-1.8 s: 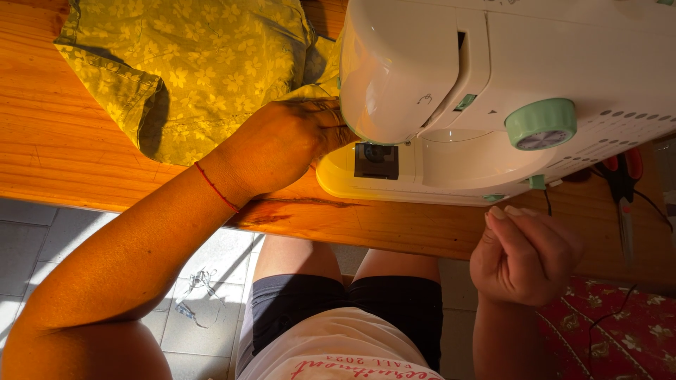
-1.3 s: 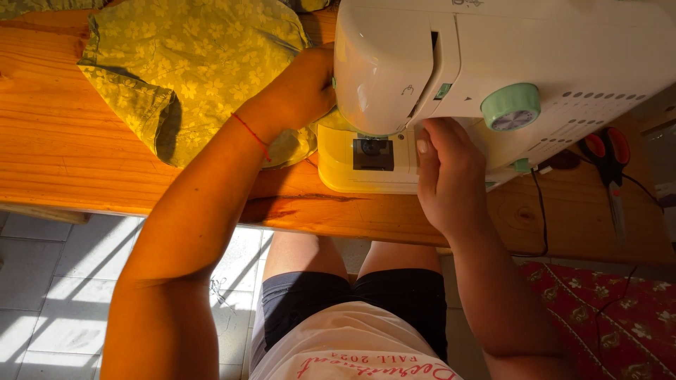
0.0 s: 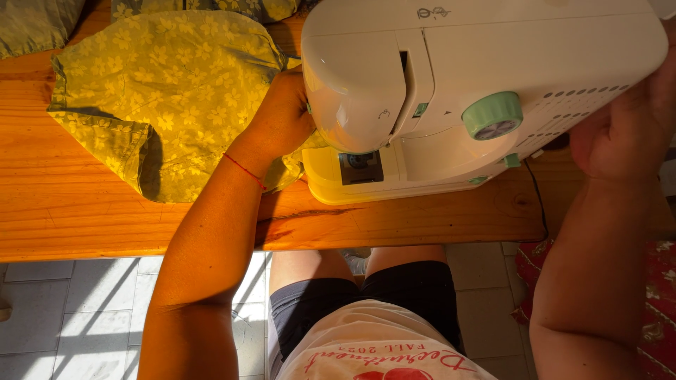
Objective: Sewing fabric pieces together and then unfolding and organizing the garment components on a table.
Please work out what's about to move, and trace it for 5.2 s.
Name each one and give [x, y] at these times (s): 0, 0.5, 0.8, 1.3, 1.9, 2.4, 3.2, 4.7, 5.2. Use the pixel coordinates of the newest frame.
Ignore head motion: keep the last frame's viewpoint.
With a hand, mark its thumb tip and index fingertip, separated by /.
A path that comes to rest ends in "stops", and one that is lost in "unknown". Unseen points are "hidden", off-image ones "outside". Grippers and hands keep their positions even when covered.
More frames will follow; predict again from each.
blue-grey floral fabric garment: [174, 95] [172, 97] [163, 94] [152, 96] [172, 101] [157, 114] [18, 87] outside outside
left hand: [316, 106]/[319, 117] [337, 121]/[339, 108] [314, 126]/[311, 120] [173, 107]/[187, 97] [171, 132]/[173, 129] [200, 216]/[159, 140] outside outside outside
right hand: [616, 60]/[638, 6] [614, 160]/[621, 138] [378, 187]/[366, 174] [296, 172]/[297, 169] [324, 206]/[310, 188] [266, 219]/[279, 177] [40, 86]/outside outside outside

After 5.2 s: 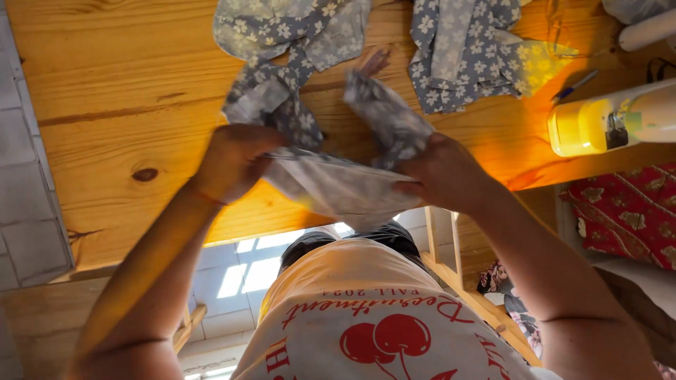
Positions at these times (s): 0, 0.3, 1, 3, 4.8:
blue-grey floral fabric garment: [343, 164] [370, 120] [333, 140] [368, 83] [313, 131]
left hand: [278, 155]/[291, 149] [175, 122]/[194, 119] [197, 179]/[173, 188] [189, 182]/[180, 181] unknown
right hand: [393, 185]/[400, 170] [541, 127]/[534, 116] [303, 82]/[313, 62] [166, 94]/[85, 11] [522, 126]/[532, 128]

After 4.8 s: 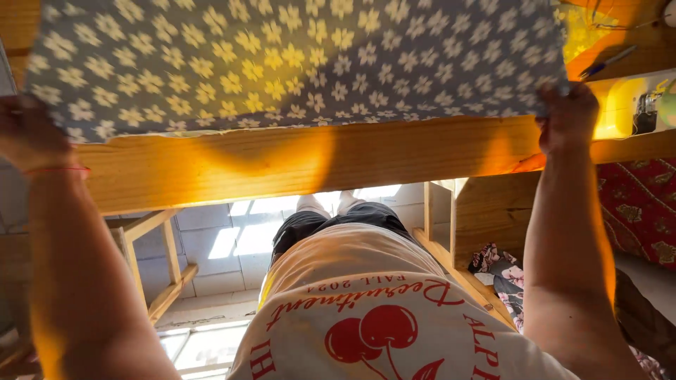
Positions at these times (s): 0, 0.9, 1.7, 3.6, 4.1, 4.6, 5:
blue-grey floral fabric garment: [306, 63] [307, 55] [317, 42] [356, 33] [374, 28] [377, 40] [355, 14]
right hand: [544, 80]/[556, 83] [360, 92]/[367, 54] [383, 115]/[412, 61] [409, 96]/[432, 63] [418, 94]/[438, 61] [418, 102]/[435, 70] [417, 101]/[437, 66]

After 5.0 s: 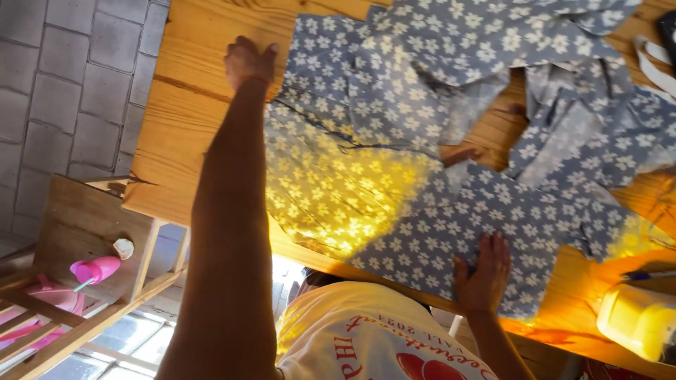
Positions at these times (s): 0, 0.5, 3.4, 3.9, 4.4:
blue-grey floral fabric garment: [433, 169] [407, 160] [456, 195] outside [368, 162]
left hand: [278, 42]/[249, 46] [245, 36]/[237, 33] [649, 174]/[671, 172] outside [241, 70]/[227, 60]

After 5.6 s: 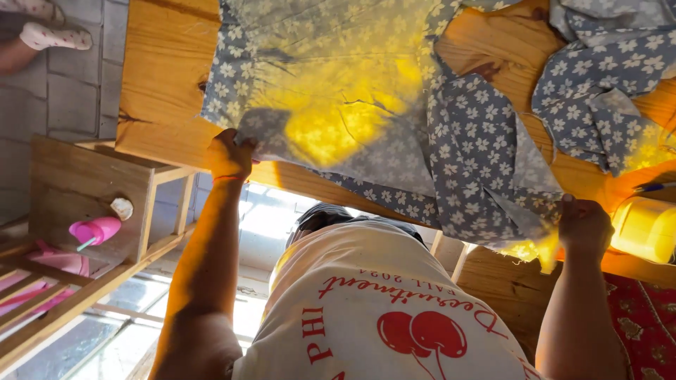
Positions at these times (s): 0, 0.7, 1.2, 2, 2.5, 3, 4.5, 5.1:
blue-grey floral fabric garment: [401, 111] [388, 115] [398, 112] [404, 118] [412, 123] [407, 132] [391, 130] [407, 104]
left hand: [251, 142]/[242, 148] [235, 124]/[232, 127] [239, 126]/[237, 126] [233, 129]/[236, 127] [229, 113]/[229, 112] [172, 70]/[169, 72] [218, 120]/[190, 106] [214, 113]/[211, 111]
right hand: [567, 191]/[569, 207] [610, 215]/[595, 204] [493, 224]/[507, 220] [657, 201]/[622, 194] [565, 211]/[566, 220] [587, 210]/[594, 213] [526, 252]/[533, 263] [527, 243]/[536, 246]

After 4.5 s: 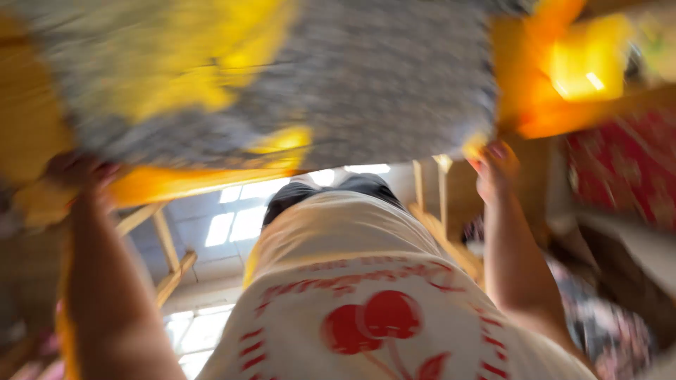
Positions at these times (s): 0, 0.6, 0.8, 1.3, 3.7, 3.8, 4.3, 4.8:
blue-grey floral fabric garment: [285, 79] [286, 44] [284, 44] [289, 47] outside [258, 20] [267, 65] [272, 60]
left hand: [109, 145]/[70, 143] [99, 140]/[95, 138] [67, 112]/[61, 113] [103, 130]/[93, 131] outside [5, 108]/outside [75, 142]/[84, 125] [79, 135]/[78, 128]
right hand: [478, 147]/[488, 155] [476, 137]/[486, 137] [475, 143]/[483, 148] [473, 144]/[481, 158] [584, 3]/outside [529, 49]/[545, 36] [494, 90]/[503, 86] [479, 101]/[491, 100]

